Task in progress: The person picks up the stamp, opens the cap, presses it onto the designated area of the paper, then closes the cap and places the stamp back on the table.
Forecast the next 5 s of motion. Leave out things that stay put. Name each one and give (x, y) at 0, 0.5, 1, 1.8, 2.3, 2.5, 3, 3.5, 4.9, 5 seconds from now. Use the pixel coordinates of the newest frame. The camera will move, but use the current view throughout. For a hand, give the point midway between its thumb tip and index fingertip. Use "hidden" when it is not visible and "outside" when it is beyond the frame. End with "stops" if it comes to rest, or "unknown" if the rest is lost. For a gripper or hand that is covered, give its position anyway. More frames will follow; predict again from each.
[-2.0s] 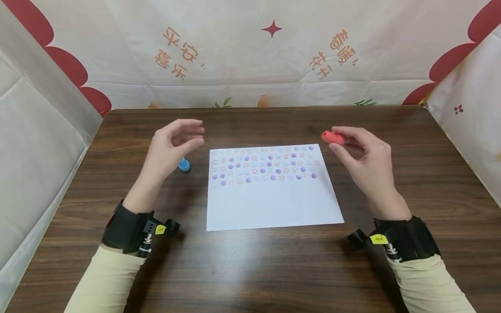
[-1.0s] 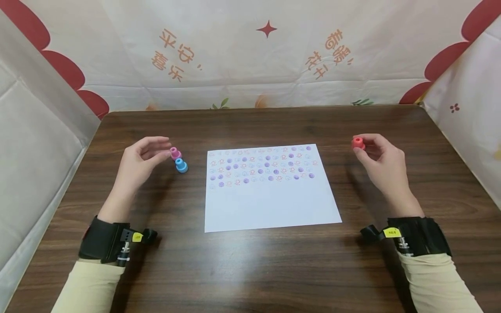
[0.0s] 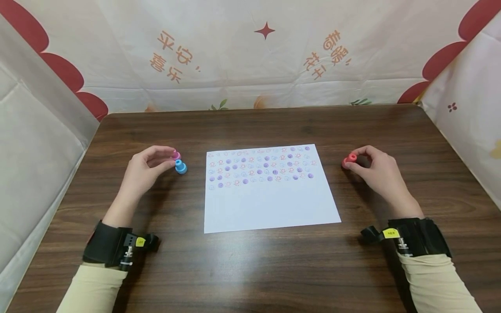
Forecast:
red stamp: (352, 158) (350, 162) (349, 163) (349, 162) (350, 163) (350, 163) (349, 163) (349, 163) (346, 167) (346, 167)

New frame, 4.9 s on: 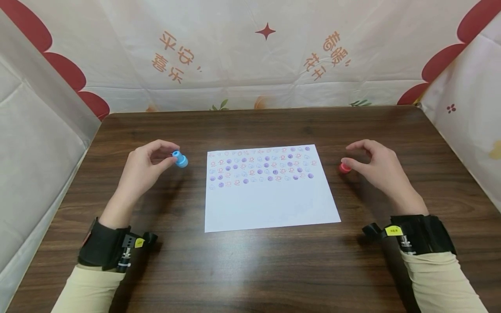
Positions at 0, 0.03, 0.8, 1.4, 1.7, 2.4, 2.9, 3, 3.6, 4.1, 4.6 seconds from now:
blue stamp: (179, 156) (179, 156) (183, 154) (189, 153) (193, 153) (203, 154) (210, 154) (211, 154) (215, 157) (219, 158) (224, 158)
blue stamp cap: (183, 163) (183, 163) (190, 159) (196, 157) (201, 157) (211, 154) (218, 155) (220, 156) (223, 158) (227, 159) (232, 159)
left hand: (185, 154) (185, 153) (190, 151) (193, 152) (196, 153) (206, 153) (213, 154) (214, 154) (218, 157) (222, 158) (227, 158)
right hand: (354, 155) (353, 155) (348, 151) (342, 150) (340, 150) (332, 151) (329, 153) (328, 153) (326, 156) (323, 158) (317, 158)

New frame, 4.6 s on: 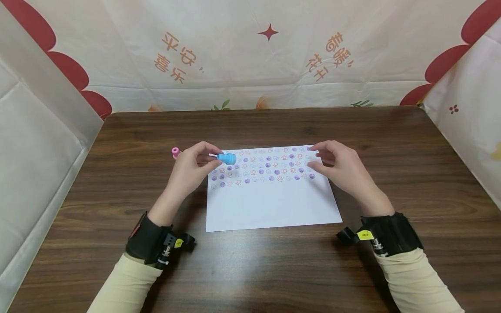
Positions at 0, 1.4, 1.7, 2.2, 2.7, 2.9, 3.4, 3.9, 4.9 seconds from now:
blue stamp: (225, 158) (238, 164) (240, 165) (244, 167) (246, 168) (248, 169) (252, 170) (256, 172) (258, 173)
blue stamp cap: (233, 159) (246, 164) (247, 165) (251, 167) (254, 168) (255, 169) (260, 170) (264, 172) (266, 173)
left hand: (228, 158) (241, 165) (243, 166) (246, 168) (250, 169) (251, 169) (255, 171) (259, 173) (261, 173)
right hand: (318, 159) (296, 167) (291, 168) (284, 172) (278, 173) (276, 173) (272, 173) stops

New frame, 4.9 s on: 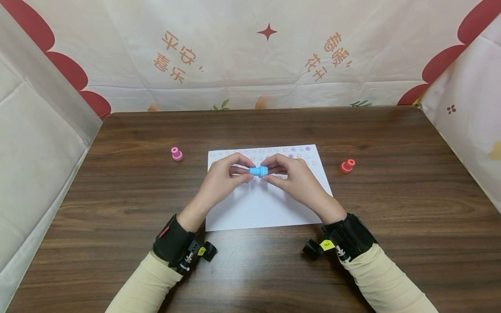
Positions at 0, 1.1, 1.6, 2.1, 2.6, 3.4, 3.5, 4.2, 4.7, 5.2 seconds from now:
blue stamp: (258, 171) (257, 167) (233, 158) (234, 157) (241, 155) (258, 150) (261, 149) (281, 148) (297, 149) (311, 155)
blue stamp cap: (265, 171) (265, 167) (298, 154) (306, 156) (312, 156) (321, 157) (322, 157) (328, 156) (332, 156) (337, 156)
left hand: (261, 172) (260, 168) (238, 159) (236, 158) (243, 156) (260, 150) (263, 149) (285, 148) (301, 148) (316, 153)
right hand: (270, 173) (272, 170) (301, 157) (313, 158) (319, 157) (329, 158) (330, 159) (335, 158) (338, 157) (344, 157)

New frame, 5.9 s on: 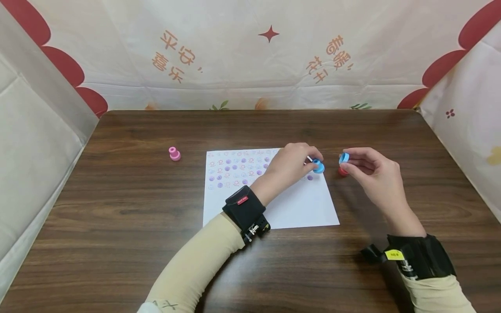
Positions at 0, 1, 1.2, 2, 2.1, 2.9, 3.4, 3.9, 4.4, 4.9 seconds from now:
blue stamp: (318, 166) (319, 175) stops
left hand: (328, 164) (332, 173) stops

